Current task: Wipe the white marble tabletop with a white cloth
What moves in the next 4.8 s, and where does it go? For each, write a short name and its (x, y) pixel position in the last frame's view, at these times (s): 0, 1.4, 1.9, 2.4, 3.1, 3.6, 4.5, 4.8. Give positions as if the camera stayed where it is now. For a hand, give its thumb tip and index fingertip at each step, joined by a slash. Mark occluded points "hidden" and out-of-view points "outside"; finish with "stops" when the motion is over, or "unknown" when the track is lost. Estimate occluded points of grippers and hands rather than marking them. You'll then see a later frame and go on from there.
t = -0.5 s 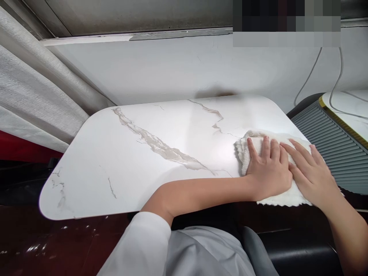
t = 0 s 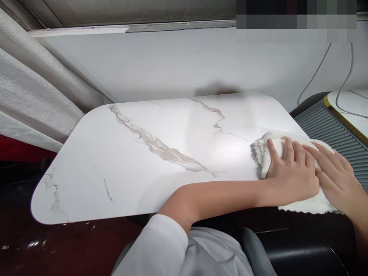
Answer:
white cloth: (298, 172) (262, 110) (257, 105) (258, 104) (275, 124) (289, 154) (279, 183) (274, 181)
left hand: (310, 168)/(306, 148) (266, 100)/(265, 96) (266, 94)/(264, 95) (263, 95)/(261, 92) (279, 118)/(277, 111) (296, 148)/(289, 133) (294, 185)/(284, 163) (286, 183)/(279, 163)

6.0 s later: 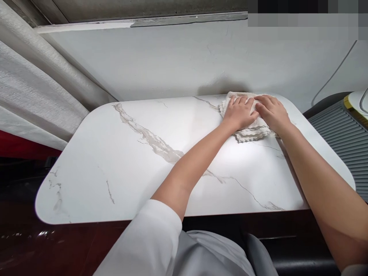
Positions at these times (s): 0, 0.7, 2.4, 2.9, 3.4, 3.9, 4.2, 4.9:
white cloth: (249, 117) (243, 106) (246, 167) (233, 183) (216, 166) (213, 132) (210, 113) (203, 106)
left hand: (255, 110)/(252, 101) (252, 94)/(247, 92) (251, 163)/(246, 143) (235, 182)/(233, 158) (213, 161)/(216, 144) (211, 120)/(213, 112) (207, 102)/(210, 100) (199, 95)/(202, 93)

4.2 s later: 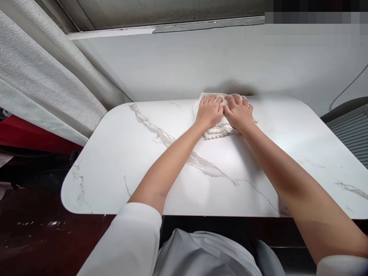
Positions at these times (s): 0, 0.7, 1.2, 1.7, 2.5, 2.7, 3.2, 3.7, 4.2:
white cloth: (222, 115) (215, 109) (204, 111) (204, 129) (177, 194) (171, 190) (173, 151) (174, 122) (173, 114)
left hand: (220, 105)/(223, 102) (211, 98)/(215, 96) (198, 101)/(202, 98) (199, 121)/(203, 115) (172, 184)/(181, 168) (166, 180)/(174, 166) (166, 140)/(168, 132) (169, 114)/(173, 109) (168, 104)/(170, 100)
right hand: (226, 105)/(225, 98) (218, 98)/(218, 94) (206, 102)/(206, 96) (203, 124)/(207, 111) (176, 194)/(179, 167) (167, 192)/(172, 164) (171, 146)/(175, 129) (181, 114)/(184, 104) (179, 105)/(180, 98)

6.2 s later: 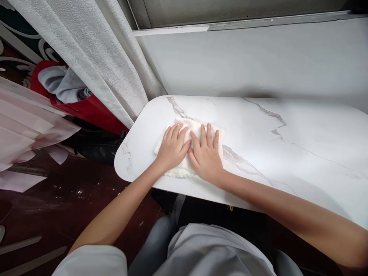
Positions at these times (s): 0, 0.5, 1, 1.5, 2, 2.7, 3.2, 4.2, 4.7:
white cloth: (189, 148) (173, 167) (172, 141) (190, 110) (191, 103) (175, 102) (165, 105) (146, 143) (141, 157)
left hand: (188, 140)/(188, 129) (166, 162)/(170, 147) (168, 131)/(173, 123) (188, 102)/(191, 98) (188, 92)/(191, 90) (171, 92)/(176, 90) (159, 98)/(163, 95) (140, 134)/(145, 126) (130, 148)/(138, 137)
right hand: (190, 149)/(190, 132) (164, 185)/(157, 162) (165, 143)/(166, 126) (193, 105)/(197, 98) (195, 96)/(198, 93) (176, 97)/(182, 91) (160, 105)/(167, 96) (139, 149)/(146, 132) (124, 171)/(130, 149)

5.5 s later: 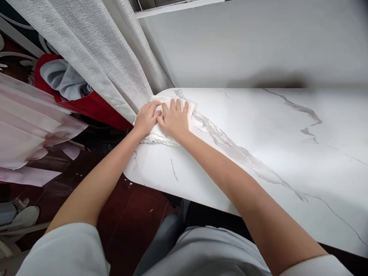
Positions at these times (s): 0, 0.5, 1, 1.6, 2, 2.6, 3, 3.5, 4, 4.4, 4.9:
white cloth: (164, 120) (186, 100) (189, 98) (189, 114) (185, 152) (198, 167) (203, 136) (209, 107) (223, 100) (229, 101) (234, 114)
left hand: (160, 110)/(164, 105) (179, 91)/(184, 87) (184, 87)/(189, 84) (184, 105)/(188, 99) (181, 142)/(182, 130) (194, 157)/(194, 143) (199, 127)/(202, 119) (206, 98)/(210, 93) (219, 90)/(222, 85) (225, 90)/(229, 86) (231, 103)/(234, 97)
right hand: (163, 115)/(164, 106) (183, 92)/(184, 88) (188, 89)/(189, 85) (189, 110)/(191, 100) (185, 148)/(186, 131) (199, 165)/(197, 144) (204, 133)/(203, 120) (213, 103)/(212, 94) (226, 92)/(223, 86) (233, 93)/(229, 86) (238, 109)/(235, 98)

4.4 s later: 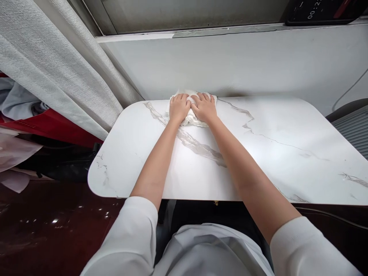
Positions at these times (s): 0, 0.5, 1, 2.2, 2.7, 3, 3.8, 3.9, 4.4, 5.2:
white cloth: (192, 109) (196, 119) (200, 144) (231, 176) (224, 136) (225, 117) (230, 108) (231, 107) (232, 107) (239, 119)
left hand: (187, 101)/(190, 97) (192, 111)/(195, 106) (197, 136)/(197, 126) (231, 168)/(227, 150) (222, 125)/(225, 119) (221, 109)/(225, 105) (228, 98)/(230, 95) (229, 97)/(231, 94) (230, 96)/(231, 93) (239, 111)/(238, 105)
right hand: (193, 103)/(190, 98) (198, 115)/(195, 106) (202, 141)/(200, 128) (234, 176)/(228, 152) (227, 131)/(223, 119) (225, 111)/(221, 105) (235, 99)/(232, 93) (236, 98)/(233, 92) (237, 95)/(233, 92) (245, 112)/(241, 105)

